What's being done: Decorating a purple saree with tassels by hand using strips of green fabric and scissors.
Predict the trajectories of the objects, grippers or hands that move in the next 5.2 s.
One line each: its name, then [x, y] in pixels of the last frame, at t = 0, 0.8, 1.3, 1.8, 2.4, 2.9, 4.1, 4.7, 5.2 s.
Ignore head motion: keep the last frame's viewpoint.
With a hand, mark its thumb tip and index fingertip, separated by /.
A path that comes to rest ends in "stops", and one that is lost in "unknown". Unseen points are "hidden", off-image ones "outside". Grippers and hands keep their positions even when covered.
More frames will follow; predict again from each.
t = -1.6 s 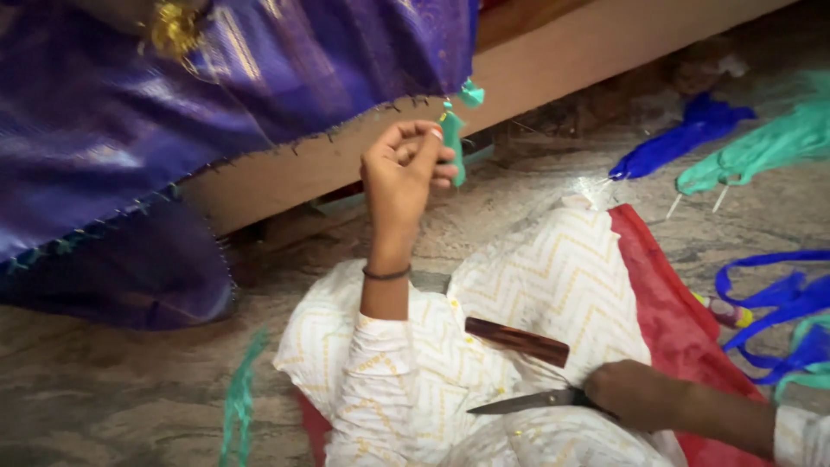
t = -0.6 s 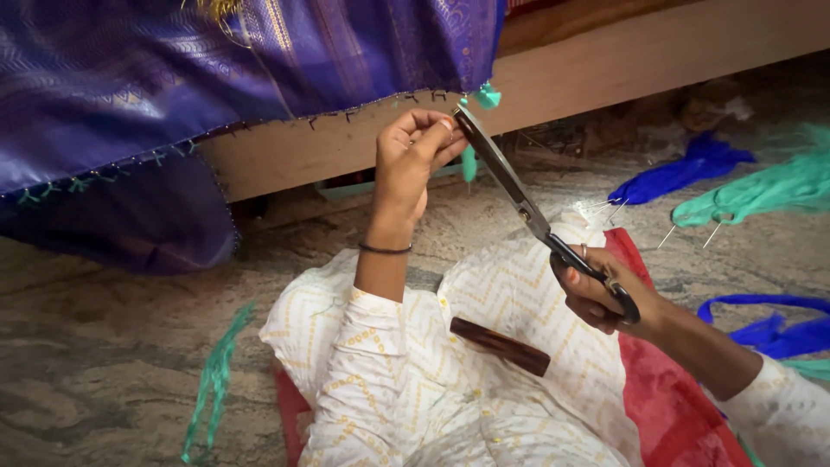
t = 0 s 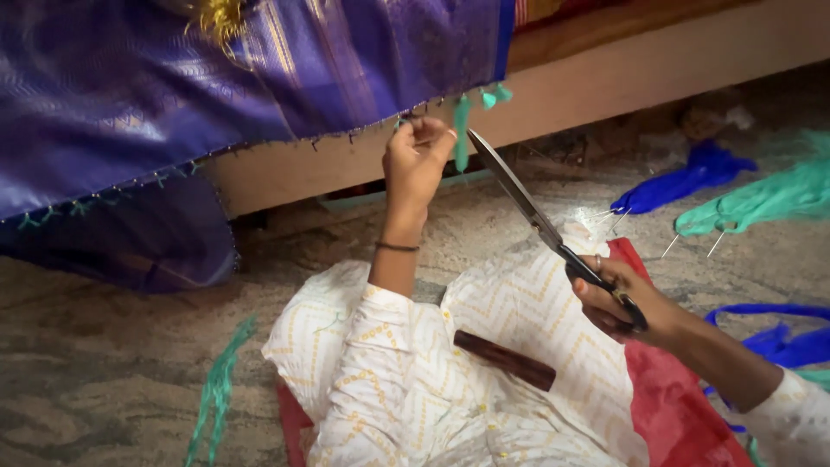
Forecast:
black-handled scissors: [550, 235] [588, 199] [590, 188] [545, 165] [550, 168] [578, 383] hidden [538, 428] [538, 428]
short green thread bundle: [462, 135] [461, 160] [450, 195] [453, 184] [457, 187] [431, 205] [539, 276] stops
left hand: [448, 133]/[445, 130] [457, 125]/[469, 116] [447, 157]/[464, 158] [449, 167]/[465, 169] [453, 166]/[467, 167] [423, 171]/[438, 171] [406, 188]/[398, 189] [474, 132]/[475, 118] [471, 122]/[474, 119]
right hand: [573, 282]/[588, 296] [605, 257]/[642, 256] [615, 259]/[637, 205] [578, 242]/[605, 154] [586, 237]/[625, 207] [593, 414]/[588, 386] [576, 301]/[585, 279] [567, 336]/[552, 327] [564, 337]/[553, 331]

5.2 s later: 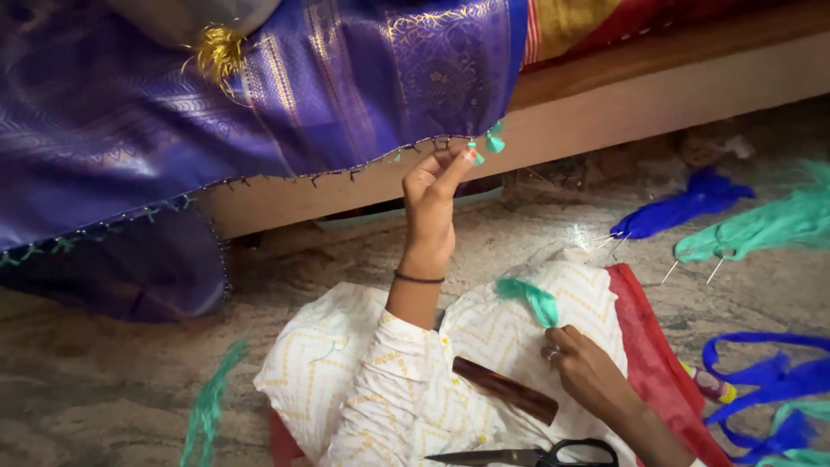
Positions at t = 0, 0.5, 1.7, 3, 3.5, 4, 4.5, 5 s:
short green thread bundle: [532, 298] [533, 304] [535, 315] [535, 315] [535, 315] [536, 306] [482, 277] [396, 240]
left hand: [467, 155]/[470, 151] [456, 150]/[461, 147] [467, 149]/[472, 144] [490, 147]/[494, 134] [431, 141]/[477, 132] [438, 153]/[459, 141] [393, 168]/[403, 158] [392, 170]/[398, 166]
right hand: [557, 363]/[546, 357] [571, 370]/[560, 366] [508, 130]/[508, 123] [521, 125]/[517, 123] [552, 244]/[551, 238] [572, 354]/[560, 353] [498, 244]/[492, 237] [439, 195]/[430, 184]

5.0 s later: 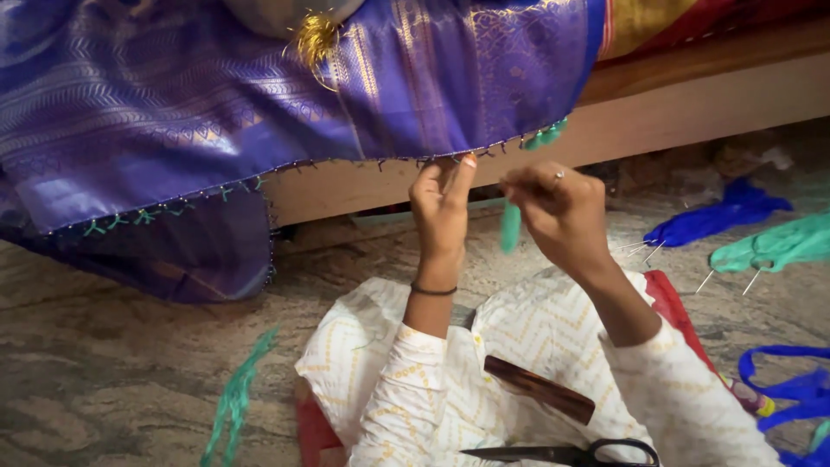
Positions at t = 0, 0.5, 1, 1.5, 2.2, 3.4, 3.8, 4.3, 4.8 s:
short green thread bundle: [511, 223] [476, 198] [474, 199] [479, 203] [478, 203] [480, 215] [485, 204] [479, 223] [457, 207]
left hand: [469, 160]/[471, 157] [466, 171]/[469, 167] [467, 174]/[469, 173] [471, 176]/[470, 174] [472, 175]/[465, 175] [468, 132]/[476, 138] [476, 171]/[473, 158] [491, 155]/[503, 148] [490, 140]/[504, 138]
right hand: [517, 187]/[509, 176] [488, 163]/[485, 156] [488, 164]/[486, 156] [491, 164]/[488, 158] [487, 165]/[490, 160] [482, 166]/[479, 171] [524, 173]/[520, 170] [502, 138]/[495, 137] [512, 123]/[505, 120]

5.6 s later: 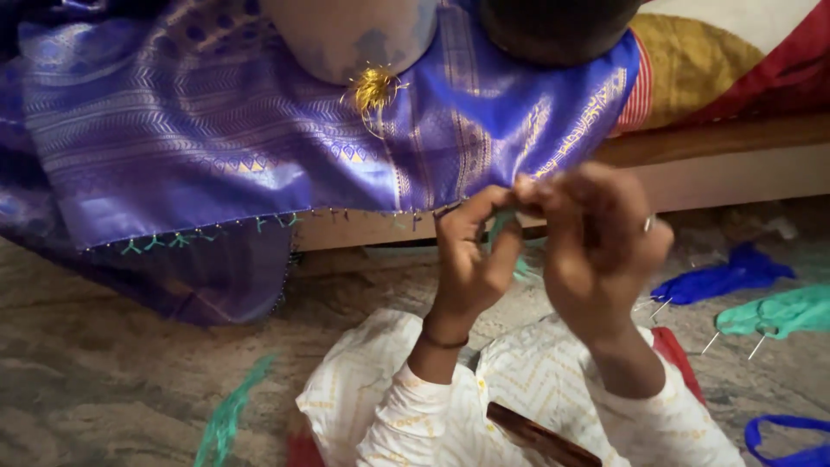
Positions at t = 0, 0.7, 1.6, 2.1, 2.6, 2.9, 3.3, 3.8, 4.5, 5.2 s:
short green thread bundle: [508, 240] [493, 252] [488, 242] [483, 235] [484, 226] [489, 217] [497, 168] [512, 162] [504, 274] [492, 236]
left hand: [514, 219]/[530, 210] [488, 222]/[509, 194] [481, 207]/[505, 218] [476, 205]/[499, 218] [476, 208]/[500, 220] [481, 209]/[503, 222] [484, 209]/[507, 216] [488, 218]/[507, 206] [491, 222]/[472, 236] [487, 228]/[467, 241]
right hand: [556, 194]/[567, 175] [518, 191]/[512, 181] [506, 135]/[506, 129] [500, 118]/[496, 113] [505, 101]/[508, 98] [516, 84]/[519, 82] [541, 17]/[528, 27] [599, 33]/[571, 54] [524, 341]/[518, 337] [526, 216]/[506, 222]

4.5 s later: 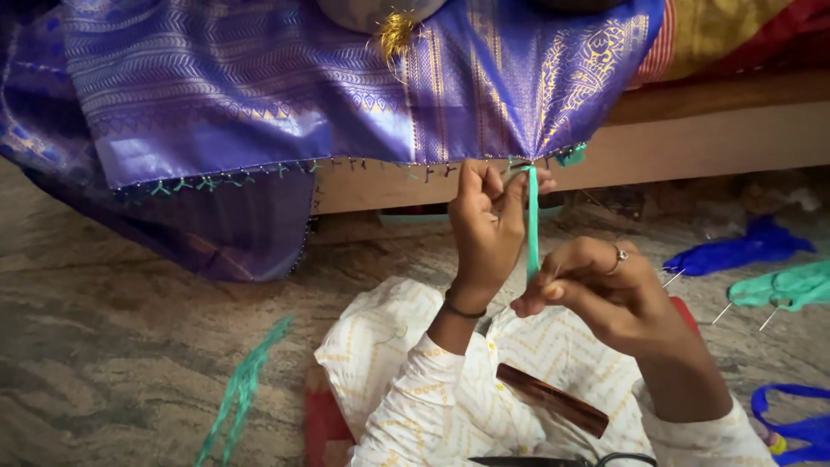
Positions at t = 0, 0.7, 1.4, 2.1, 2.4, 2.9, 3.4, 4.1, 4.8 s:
brown comb: [552, 398] [552, 398] [552, 398] [552, 398] [552, 398] [552, 398] [552, 398] [552, 398] [572, 304]
short green thread bundle: [533, 223] [518, 193] [513, 204] [534, 218] [523, 223] [506, 195] [508, 200] [509, 191] [504, 197]
left hand: [521, 172]/[501, 187] [514, 184]/[493, 198] [508, 168]/[522, 173] [507, 182]/[504, 180] [510, 178]/[512, 178] [500, 184]/[519, 181] [495, 196]/[505, 180] [511, 172]/[526, 172] [501, 163]/[518, 165]
right hand: [552, 287]/[546, 283] [555, 171]/[534, 178] [522, 188]/[504, 194] [552, 262]/[533, 270] [521, 272]/[508, 283] [531, 186]/[515, 172] [513, 192]/[499, 190] [538, 342]/[542, 309] [564, 317]/[559, 294]

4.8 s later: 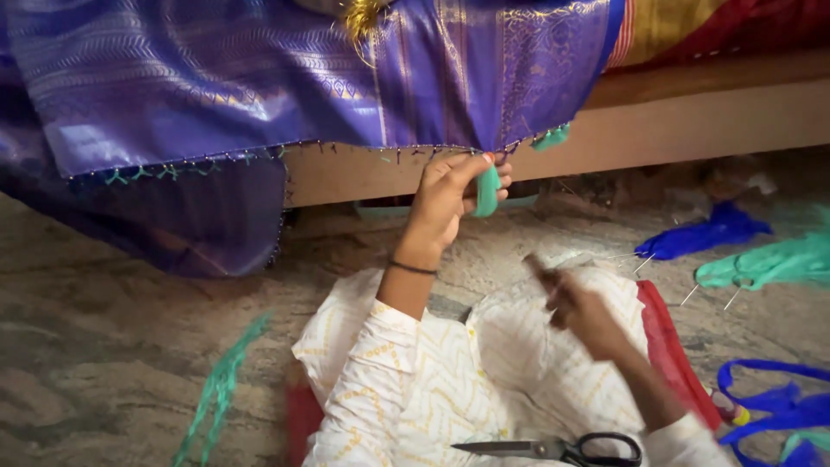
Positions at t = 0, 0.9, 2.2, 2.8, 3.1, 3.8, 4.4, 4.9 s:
brown comb: [555, 291] [603, 145] [604, 213] [544, 364] stops
short green thread bundle: [488, 189] [494, 204] [495, 206] [492, 199] [496, 210] [490, 170] [492, 176] [494, 181]
gold thread strand: hidden hidden hidden hidden hidden hidden [388, 69] [540, 328]
left hand: [483, 156]/[499, 158] [488, 157]/[501, 158] [500, 163]/[507, 168] [495, 188]/[507, 190] [495, 197]/[496, 192] [491, 175]/[497, 173] [485, 183]/[468, 160] [496, 168]/[502, 175]
right hand: [552, 306]/[546, 284] [553, 185]/[535, 164] [536, 193]/[511, 185] [535, 279]/[519, 263] [496, 173]/[481, 179] [496, 188]/[483, 176] [394, 80]/[397, 72] [530, 294]/[531, 292]

